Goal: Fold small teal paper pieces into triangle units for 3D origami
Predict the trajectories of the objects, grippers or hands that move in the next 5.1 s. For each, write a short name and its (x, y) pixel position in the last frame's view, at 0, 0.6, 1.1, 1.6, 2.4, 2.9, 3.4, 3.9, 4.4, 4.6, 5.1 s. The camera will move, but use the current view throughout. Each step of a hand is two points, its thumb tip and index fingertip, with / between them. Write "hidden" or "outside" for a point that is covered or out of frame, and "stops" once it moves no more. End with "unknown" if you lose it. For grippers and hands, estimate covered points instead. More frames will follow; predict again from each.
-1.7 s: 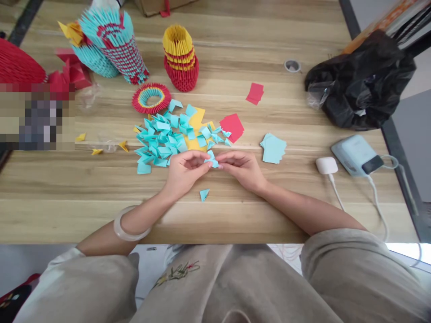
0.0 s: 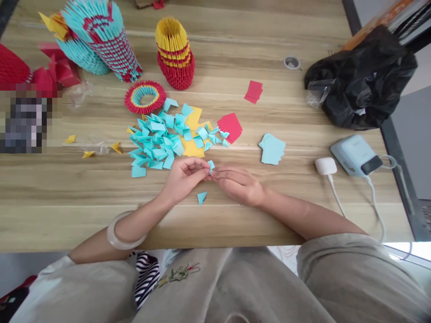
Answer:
small teal folded paper piece: (211, 166) (210, 163) (212, 165) (211, 164) (212, 165) (216, 175) (215, 174) (217, 172) (216, 172) (215, 172) (216, 177)
left hand: (217, 171)/(210, 169) (216, 168)/(211, 165) (219, 172)/(213, 170) (215, 169)/(212, 165) (215, 170)/(212, 168) (216, 177)/(216, 175) (209, 176)/(215, 176) (212, 176)/(217, 177) (211, 174)/(217, 173) (210, 173)/(216, 173) (214, 179)/(222, 170)
right hand: (218, 183)/(211, 186) (215, 173)/(214, 173) (215, 169)/(216, 170) (216, 176)/(210, 176) (212, 174)/(212, 178) (215, 171)/(215, 168) (215, 172)/(217, 169) (215, 175)/(225, 170) (215, 173)/(221, 170) (216, 174)/(220, 167) (213, 176)/(223, 169)

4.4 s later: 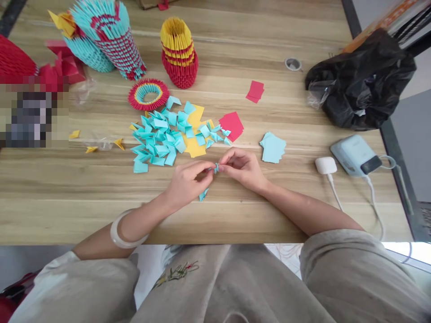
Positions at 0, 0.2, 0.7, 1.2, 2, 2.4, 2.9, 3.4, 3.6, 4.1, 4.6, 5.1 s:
small teal folded paper piece: (217, 168) (216, 168) (217, 173) (211, 164) (212, 166) (217, 167) (217, 165) (212, 165) (210, 163) (212, 162) (217, 149) (218, 143)
left hand: (212, 170)/(218, 170) (212, 170)/(218, 169) (215, 175)/(223, 167) (218, 166)/(207, 163) (216, 166)/(208, 166) (214, 171)/(216, 172) (218, 168)/(216, 167) (213, 166)/(215, 163) (214, 165)/(214, 162) (220, 163)/(215, 159) (219, 169)/(215, 160) (212, 199)/(202, 187)
right hand: (217, 169)/(222, 166) (217, 169)/(221, 164) (215, 172)/(224, 165) (213, 171)/(218, 165) (214, 175)/(216, 169) (215, 173)/(222, 170) (213, 174)/(221, 169) (212, 168)/(210, 169) (213, 168)/(210, 169) (213, 166)/(213, 168) (219, 161)/(220, 162) (222, 149)/(218, 151)

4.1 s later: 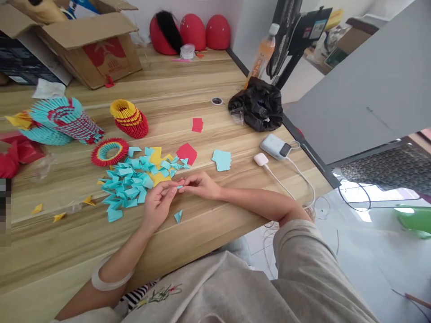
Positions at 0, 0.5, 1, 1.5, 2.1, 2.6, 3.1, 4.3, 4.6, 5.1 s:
small teal folded paper piece: (180, 188) (181, 176) (181, 171) (177, 177) stops
left hand: (179, 187)/(178, 185) (182, 192)/(178, 186) (189, 218)/(178, 211) (181, 215)/(176, 216) (182, 214)/(174, 219) (182, 215)/(175, 219) (182, 216)/(176, 220) (244, 233)/(245, 230) (287, 290)/(286, 286) outside/(296, 302)
right hand: (176, 191)/(181, 192) (179, 185)/(186, 185) (180, 176)/(182, 177) (178, 177)/(184, 182) (180, 193)/(183, 197) (181, 194)/(184, 197) (181, 195)/(184, 197) (204, 124)/(197, 128) (205, 126)/(198, 127) (207, 128)/(202, 126)

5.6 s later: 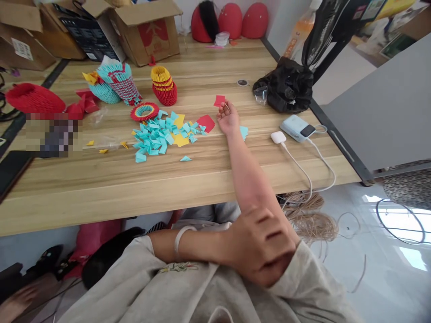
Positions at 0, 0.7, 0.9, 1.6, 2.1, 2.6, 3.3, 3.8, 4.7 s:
left hand: (281, 252)/(278, 239) (268, 217)/(267, 212) (283, 271)/(279, 260) (218, 180)/(211, 182) (195, 157)/(183, 156) (195, 157)/(186, 160) (195, 156)/(185, 159) (195, 156)/(185, 159) (197, 150)/(188, 154)
right hand: (228, 100)/(223, 99) (228, 100)/(223, 99) (229, 100)/(224, 99) (227, 100)/(222, 100) (234, 94)/(221, 99) (227, 100)/(223, 99) (249, 61)/(242, 64) (257, 92)/(247, 83) (199, 130)/(202, 135)

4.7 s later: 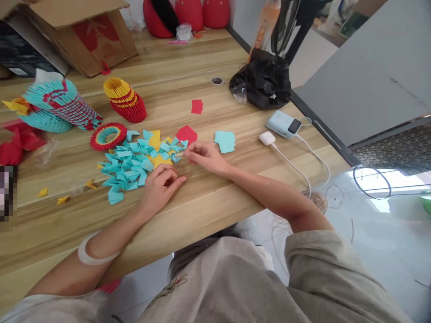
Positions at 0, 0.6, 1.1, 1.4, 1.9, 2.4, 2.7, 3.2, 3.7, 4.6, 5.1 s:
small teal paper triangle: hidden (181, 173) (178, 175) (179, 174) (181, 177) (185, 178) (187, 179) (185, 168) (179, 155) stops
left hand: (184, 176)/(176, 183) (184, 179)/(184, 176) (183, 176)/(178, 175) (183, 176)/(181, 172) (183, 176)/(180, 177) (182, 183)/(187, 173) (181, 183)/(186, 165) (184, 183)/(186, 169) (185, 184)/(188, 182) (174, 170)/(171, 153) (178, 173)/(180, 169)
right hand: (181, 154)/(186, 158) (181, 176)/(182, 174) (181, 175)/(181, 176) (181, 174)/(181, 175) (183, 183)/(180, 178) (182, 186)/(184, 179) (182, 186)/(184, 182) (182, 169)/(188, 170) (186, 164)/(184, 161) (186, 175)/(184, 178) (184, 176)/(184, 177)

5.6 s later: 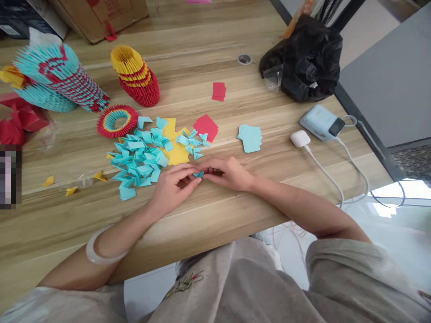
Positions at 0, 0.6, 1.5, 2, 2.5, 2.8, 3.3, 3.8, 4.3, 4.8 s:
teal folded paper piece: (199, 174) (199, 177) (193, 173) (196, 175) (199, 175) (200, 174) (204, 177) (198, 181) stops
left hand: (201, 178)/(202, 173) (202, 181)/(202, 177) (196, 173)/(197, 167) (199, 178)/(199, 173) (199, 178)/(199, 177) (197, 179)/(192, 173) (203, 183)/(194, 173) (200, 182)/(191, 175) (202, 181)/(191, 176) (200, 179)/(186, 174)
right hand: (204, 177)/(197, 172) (203, 178)/(195, 178) (204, 177)/(201, 177) (200, 176)/(206, 172) (200, 178)/(205, 170) (199, 185)/(203, 180) (201, 177)/(205, 175) (204, 183)/(194, 174) (204, 181)/(199, 177) (209, 182)/(201, 182)

